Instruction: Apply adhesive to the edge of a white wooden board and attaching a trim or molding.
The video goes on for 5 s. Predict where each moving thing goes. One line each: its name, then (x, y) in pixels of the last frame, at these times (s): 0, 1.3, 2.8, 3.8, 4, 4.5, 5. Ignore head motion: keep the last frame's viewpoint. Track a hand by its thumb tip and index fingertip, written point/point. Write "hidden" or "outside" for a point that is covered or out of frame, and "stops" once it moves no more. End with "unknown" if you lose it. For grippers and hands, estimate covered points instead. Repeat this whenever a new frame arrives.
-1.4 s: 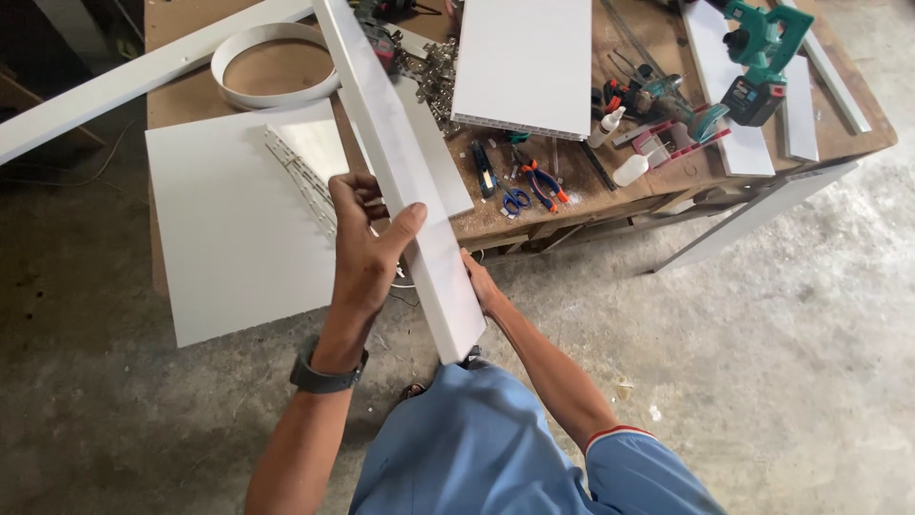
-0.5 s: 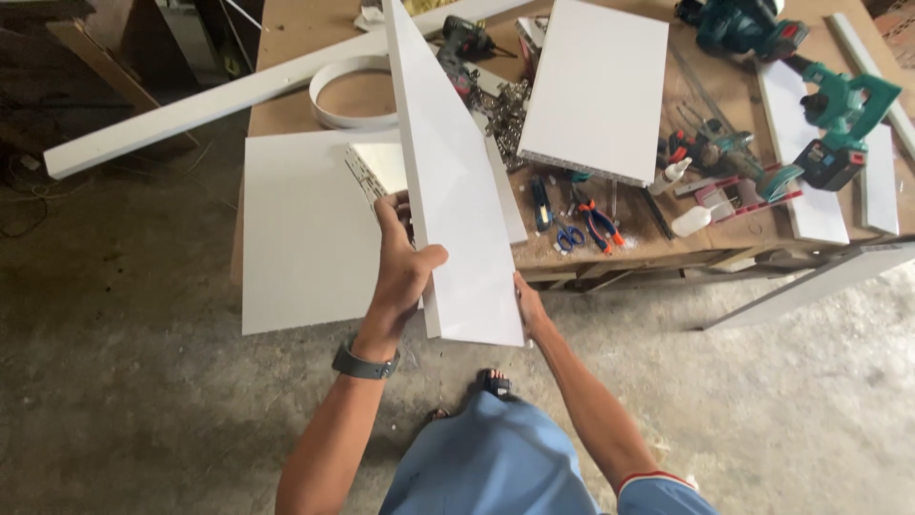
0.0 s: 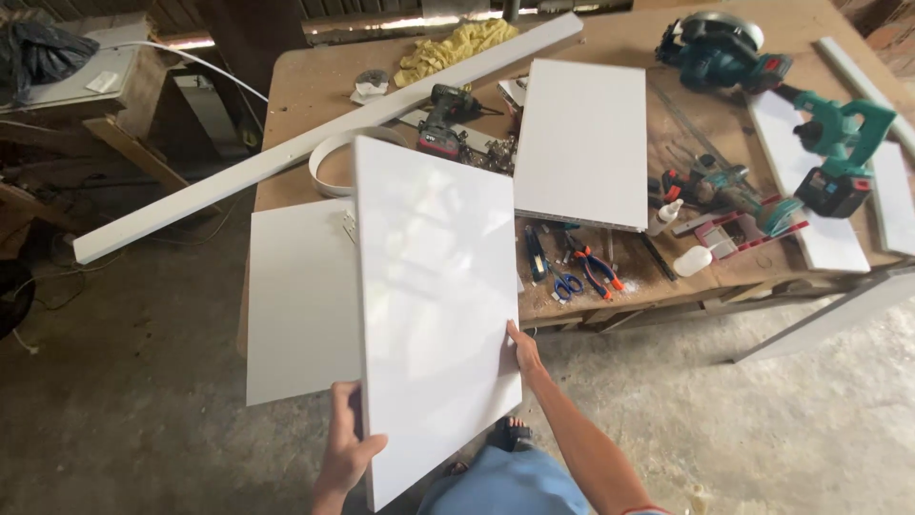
white rectangular board: (436, 300) (326, 344) (392, 310) (428, 206) (420, 206) (421, 208) (424, 227)
left hand: (383, 439)/(368, 387) (320, 396)/(343, 380) (342, 388)/(330, 347) (405, 220)/(407, 207) (410, 279)/(405, 266) (417, 281)/(410, 280) (417, 292)/(411, 292)
right hand: (509, 319)/(493, 330) (360, 428)/(329, 346) (463, 327)/(447, 333) (410, 183)/(429, 124) (414, 181)/(424, 122) (411, 179)/(416, 129) (405, 187)/(403, 146)

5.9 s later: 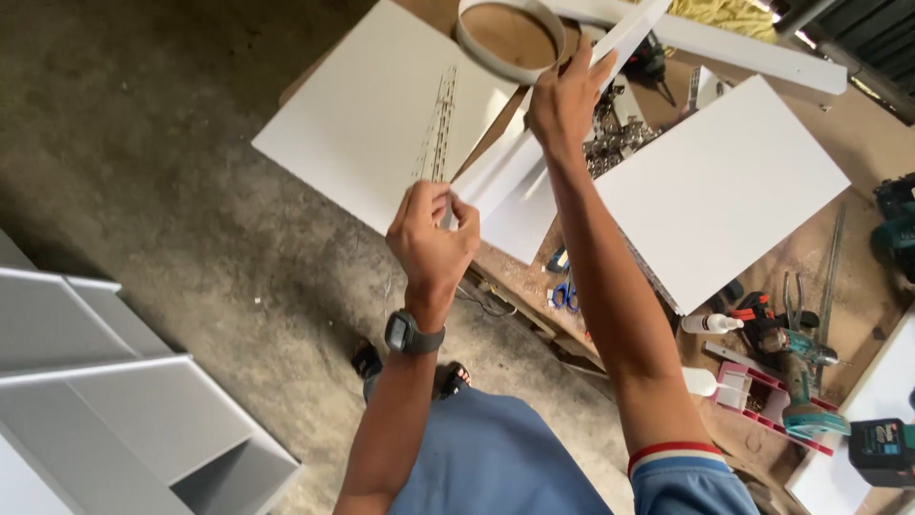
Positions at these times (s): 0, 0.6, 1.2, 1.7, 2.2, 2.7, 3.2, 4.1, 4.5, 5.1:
white rectangular board: (526, 132) (526, 141) (532, 141) (537, 153) (541, 150) (538, 148) (538, 149) (545, 174) (553, 167) (592, 152)
clear silver pen: (656, 296) (656, 296) (656, 296) (656, 296) (656, 296) (656, 296) (656, 296) (656, 296) (656, 296) (632, 274)
left hand: (456, 196)/(453, 188) (454, 209)/(449, 197) (447, 211)/(445, 202) (450, 221)/(450, 211) (460, 214)/(460, 205) (454, 215)/(454, 206) (454, 214)/(452, 206) (457, 216)/(450, 210) (455, 232)/(438, 221) (497, 219)/(498, 197)
right hand: (557, 74)/(593, 30) (552, 95)/(584, 51) (551, 104)/(586, 56) (548, 102)/(591, 56) (547, 102)/(588, 54) (545, 101)/(586, 53) (545, 100)/(589, 53) (616, 176)/(621, 142) (604, 330)/(602, 333) (629, 324)/(626, 336)

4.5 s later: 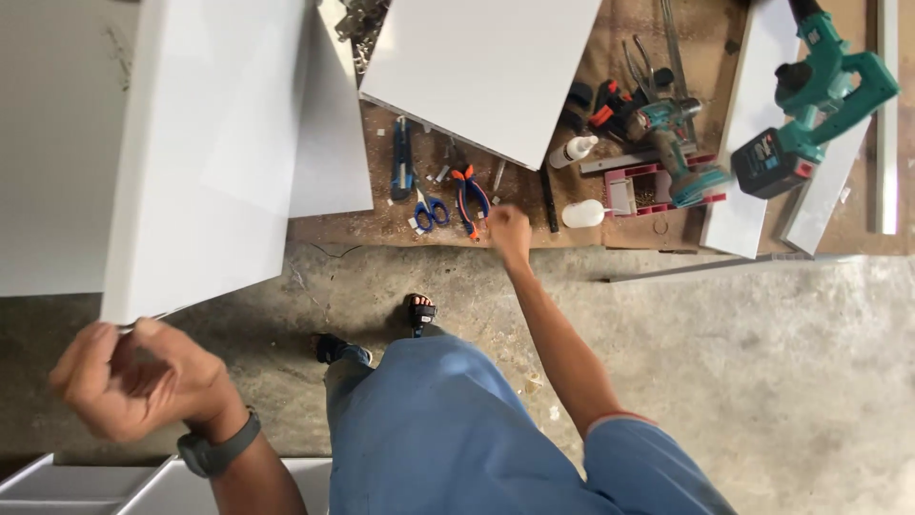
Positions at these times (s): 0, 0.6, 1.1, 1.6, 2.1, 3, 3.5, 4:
white rectangular board: (222, 136) (225, 98) (194, 82) (118, 52) (115, 31) (198, 59) (222, 68) (227, 68)
clear silver pen: (499, 175) (432, 188) (305, 215) outside outside outside outside outside
left hand: (140, 326)/(111, 327) (179, 273)/(141, 259) (198, 280)/(143, 258) (156, 269)/(87, 237) (144, 271)/(89, 221) (143, 256)/(134, 213) (162, 258)/(138, 218) (202, 262)/(138, 203)
right hand: (487, 212)/(490, 213) (517, 180)/(522, 191) (354, 241)/(339, 214) (3, 41)/(31, 46) outside/(1, 18) (46, 41)/(70, 38) (61, 52)/(85, 48) (59, 47)/(79, 51)

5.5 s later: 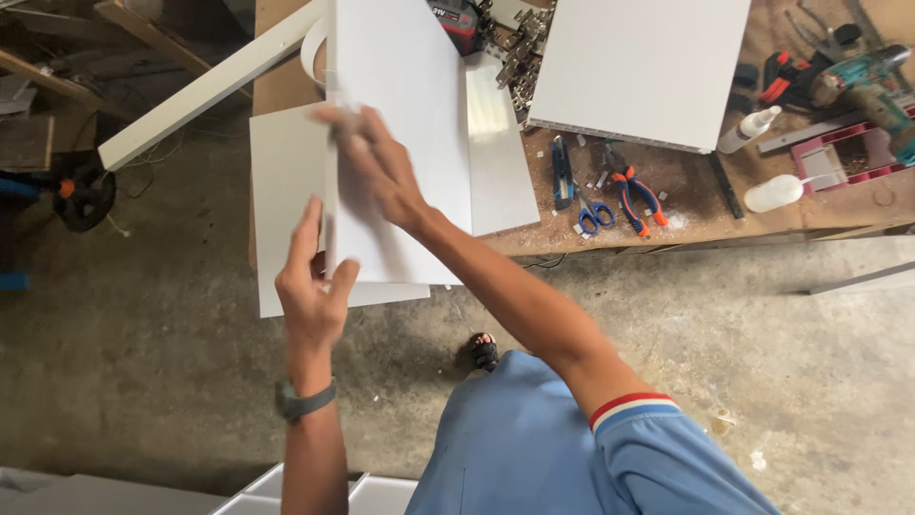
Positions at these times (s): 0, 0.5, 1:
white rectangular board: (400, 129) (391, 182) (361, 210)
clear silver pen: (337, 97) (516, 236) (434, 243)
left hand: (346, 254)/(321, 210) (310, 276)/(307, 255) unknown
right hand: (355, 150)/(343, 143) (517, 250)/(508, 257) (443, 267)/(446, 264)

